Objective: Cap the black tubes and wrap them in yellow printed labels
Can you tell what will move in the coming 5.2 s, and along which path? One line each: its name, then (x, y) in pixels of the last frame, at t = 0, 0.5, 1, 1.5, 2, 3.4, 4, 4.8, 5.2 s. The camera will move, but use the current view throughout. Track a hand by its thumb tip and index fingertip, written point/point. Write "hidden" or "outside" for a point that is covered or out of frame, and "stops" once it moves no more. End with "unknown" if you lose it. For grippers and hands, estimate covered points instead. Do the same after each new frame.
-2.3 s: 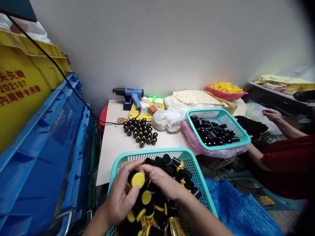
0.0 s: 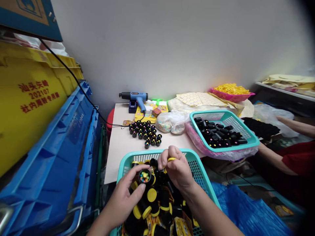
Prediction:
black plastic tube: (144, 176) (142, 179) (141, 181) (139, 184) (134, 188) hidden hidden hidden hidden
yellow flip cap: (171, 160) (145, 176) (144, 183) (144, 189) (136, 190) hidden hidden hidden hidden
black plastic tube: hidden hidden hidden hidden hidden (129, 152) (137, 179) (136, 181) (140, 186)
yellow flip cap: hidden hidden hidden hidden hidden (151, 158) (138, 176) (140, 183) (146, 187)
left hand: (144, 183)/(147, 169) (140, 183)/(144, 169) (142, 188)/(148, 174) (141, 195)/(143, 174) (137, 189)/(144, 182) (129, 155)/(131, 147) (137, 179)/(145, 169) (138, 189)/(143, 169) (141, 193)/(145, 175)
right hand: (167, 163)/(174, 162) (148, 173)/(152, 164) (148, 180)/(149, 165) (162, 174)/(144, 182) (158, 184)/(146, 170) (154, 155)/(146, 150) (141, 175)/(143, 164) (145, 181)/(143, 167) (154, 181)/(136, 180)

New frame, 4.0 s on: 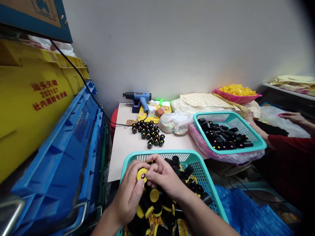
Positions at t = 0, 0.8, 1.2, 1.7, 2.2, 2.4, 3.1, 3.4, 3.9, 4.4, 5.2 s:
black plastic tube: (141, 178) (140, 180) (144, 185) (145, 183) hidden hidden hidden hidden hidden hidden hidden
yellow flip cap: (142, 175) (144, 182) (150, 186) (150, 188) hidden hidden hidden hidden hidden hidden hidden
black plastic tube: hidden hidden hidden (137, 129) (137, 129) (135, 129) (146, 166) (145, 175) (150, 178) (154, 183) (153, 183)
yellow flip cap: hidden hidden hidden hidden hidden hidden (153, 164) (152, 170) (150, 176) (154, 187) (156, 188)
left hand: (141, 178)/(149, 169) (142, 188)/(147, 168) (145, 192)/(149, 174) (145, 190)/(151, 173) (137, 143)/(141, 143) (136, 130)/(134, 127) (142, 169)/(145, 158) (142, 180)/(146, 166) (149, 182)/(153, 170) (153, 192)/(157, 172) (151, 195)/(156, 177)
right hand: (145, 174)/(146, 163) (150, 180)/(147, 166) (158, 180)/(140, 179) (155, 186)/(141, 181) (183, 166)/(180, 168) (184, 168)/(182, 169) (158, 160)/(158, 161) (159, 169)/(160, 169) (155, 173)/(159, 164) (155, 185)/(148, 179) (155, 194)/(149, 180)

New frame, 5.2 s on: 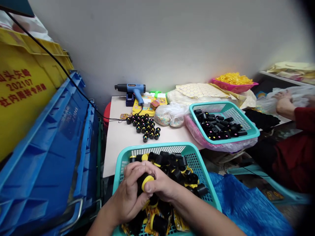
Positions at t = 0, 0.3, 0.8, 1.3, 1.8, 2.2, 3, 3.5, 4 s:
black plastic tube: (142, 181) (130, 180) hidden hidden hidden hidden hidden hidden hidden
yellow flip cap: (148, 184) (131, 180) hidden hidden hidden hidden hidden hidden hidden
black plastic tube: (129, 121) (129, 121) (129, 121) (129, 119) (119, 125) (130, 163) (135, 173) (134, 177) (124, 192)
yellow flip cap: hidden hidden hidden hidden hidden (148, 150) (139, 170) (141, 179) (130, 196)
left hand: (144, 189)/(148, 172) (135, 179)/(139, 179) (144, 167)/(151, 157) (132, 119)/(130, 116) (122, 128)/(121, 121) (130, 168)/(134, 157) (137, 173)/(144, 161) (135, 185)/(134, 160) (119, 203)/(125, 172)
right hand: (146, 190)/(141, 176) (151, 158)/(149, 154) (150, 159)/(149, 159) (150, 158)/(148, 158) (152, 163)/(148, 162) (153, 147)/(153, 145) (145, 165)/(150, 159) (148, 170)/(135, 171) (128, 204)/(132, 190)

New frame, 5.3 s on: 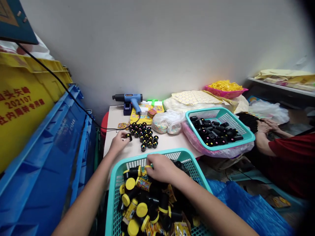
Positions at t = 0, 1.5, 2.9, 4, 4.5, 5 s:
black plastic tube: (128, 137) (131, 194) (110, 195) hidden hidden hidden
yellow flip cap: (146, 170) (137, 196) (112, 194) hidden hidden hidden
black plastic tube: hidden hidden hidden hidden (139, 144) (131, 170)
yellow flip cap: hidden hidden hidden hidden (144, 173) (150, 154)
left hand: (130, 137)/(128, 135) (134, 204)/(128, 180) (112, 197)/(113, 174) (135, 145)/(135, 142) (143, 144)/(141, 142) (133, 174)/(136, 162)
right hand: (148, 168)/(148, 167) (138, 188)/(126, 186) (146, 175)/(139, 164) (141, 182)/(139, 176) (150, 174)/(148, 173) (150, 164)/(145, 169)

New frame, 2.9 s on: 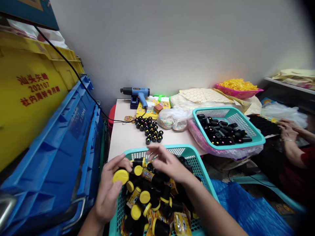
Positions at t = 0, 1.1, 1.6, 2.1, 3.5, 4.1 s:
black plastic tube: hidden hidden (144, 137) (138, 159) (137, 178) (130, 173)
yellow flip cap: hidden hidden (148, 164) (157, 145) (141, 183) (133, 173)
left hand: (121, 179)/(122, 159) (141, 137)/(141, 135) (148, 137)/(146, 135) (139, 162)/(142, 152) (136, 190)/(137, 166) (137, 169)/(143, 172)
right hand: (152, 164)/(145, 154) (144, 172)/(143, 167) (154, 165)/(151, 164) (157, 154)/(150, 159) (159, 171)/(139, 177) (148, 157)/(149, 160)

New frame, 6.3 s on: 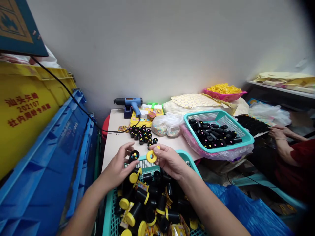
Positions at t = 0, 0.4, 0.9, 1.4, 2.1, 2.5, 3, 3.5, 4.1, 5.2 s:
black plastic tube: (134, 156) (131, 176) (130, 184) (125, 189) (122, 191) hidden hidden hidden hidden hidden
yellow flip cap: (152, 156) (134, 172) (133, 185) (130, 191) (124, 190) (136, 186) hidden hidden hidden hidden
black plastic tube: hidden hidden hidden hidden hidden hidden (150, 146) (151, 144) (154, 141) (135, 177)
yellow flip cap: hidden hidden hidden hidden hidden hidden (159, 169) (165, 158) (166, 147) (142, 173)
left hand: (135, 158)/(134, 145) (133, 179)/(137, 165) (133, 189)/(131, 167) (128, 203)/(123, 172) (126, 186)/(135, 185) (138, 187)/(143, 179) (142, 163)/(143, 164) (151, 147)/(149, 144) (152, 146)/(153, 140) (138, 179)/(143, 164)
right hand: (153, 150)/(149, 150) (136, 169)/(140, 169) (133, 181)/(121, 178) (147, 182)/(124, 185) (151, 176)/(148, 178) (147, 181)/(144, 182) (161, 164)/(163, 166) (168, 153)/(170, 156) (171, 147)/(171, 149) (145, 171)/(151, 172)

